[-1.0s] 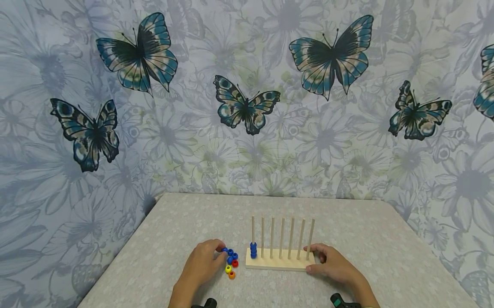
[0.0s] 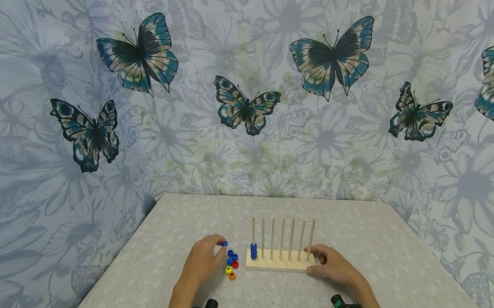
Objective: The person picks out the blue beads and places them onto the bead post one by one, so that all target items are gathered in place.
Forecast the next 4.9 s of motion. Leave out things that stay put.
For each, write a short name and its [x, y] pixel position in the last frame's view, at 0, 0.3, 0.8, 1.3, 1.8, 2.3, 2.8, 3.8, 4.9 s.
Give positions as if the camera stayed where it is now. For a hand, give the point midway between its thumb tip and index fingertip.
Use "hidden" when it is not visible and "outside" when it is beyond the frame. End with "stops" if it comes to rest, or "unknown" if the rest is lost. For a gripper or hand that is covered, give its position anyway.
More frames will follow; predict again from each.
blue bead: [225, 244] [225, 240] [230, 228] [237, 217] [245, 207] [253, 207] [253, 210] [253, 215] [254, 219]
left hand: [220, 245] [221, 240] [225, 229] [232, 218] [240, 209] [248, 209] [248, 211] [248, 217] [249, 221]

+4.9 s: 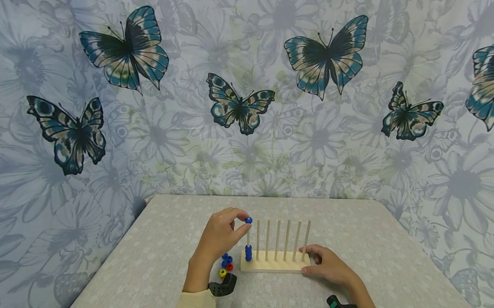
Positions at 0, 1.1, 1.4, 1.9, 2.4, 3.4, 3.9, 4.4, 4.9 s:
blue bead: [249, 221] [248, 244] stops
left hand: [243, 223] [241, 218] [240, 217] [241, 223] [239, 237] [226, 245] [224, 249] [216, 257] [217, 261]

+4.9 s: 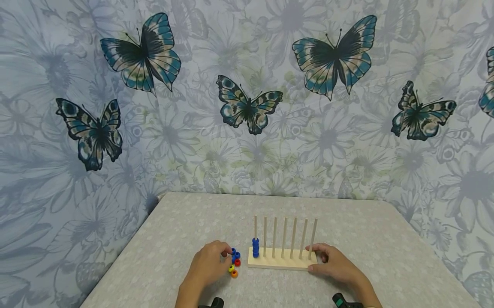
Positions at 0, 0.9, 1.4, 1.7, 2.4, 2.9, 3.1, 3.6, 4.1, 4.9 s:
blue bead: [233, 260] hidden hidden hidden hidden hidden hidden hidden hidden [230, 242]
left hand: [225, 256] [227, 259] [227, 258] [227, 258] [228, 259] [227, 258] [228, 258] [229, 257] [229, 255] [227, 242]

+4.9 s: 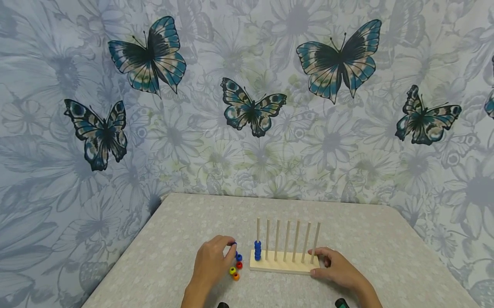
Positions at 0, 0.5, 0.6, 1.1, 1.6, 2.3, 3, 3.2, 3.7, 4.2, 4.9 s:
blue bead: [232, 244] [235, 236] [235, 234] [239, 225] [243, 215] [249, 210] [258, 213] [260, 213] stops
left hand: [230, 244] [229, 236] [230, 234] [233, 224] [237, 215] [243, 210] [252, 211] stops

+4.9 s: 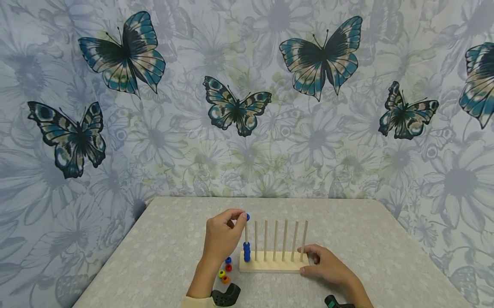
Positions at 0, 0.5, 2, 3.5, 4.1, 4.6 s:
blue bead: [247, 217] [247, 218] [247, 221] [247, 241] stops
left hand: [240, 214] [240, 215] [239, 217] [228, 211] [220, 220] [213, 225]

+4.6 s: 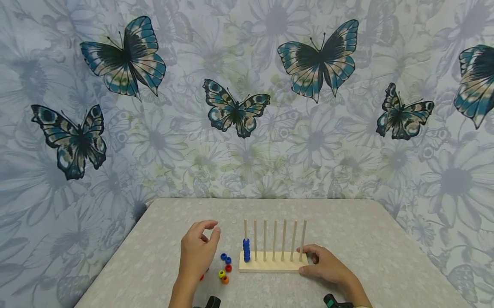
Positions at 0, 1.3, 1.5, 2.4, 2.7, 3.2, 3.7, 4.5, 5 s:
left hand: [213, 226] [217, 245] [218, 248] [219, 255] stops

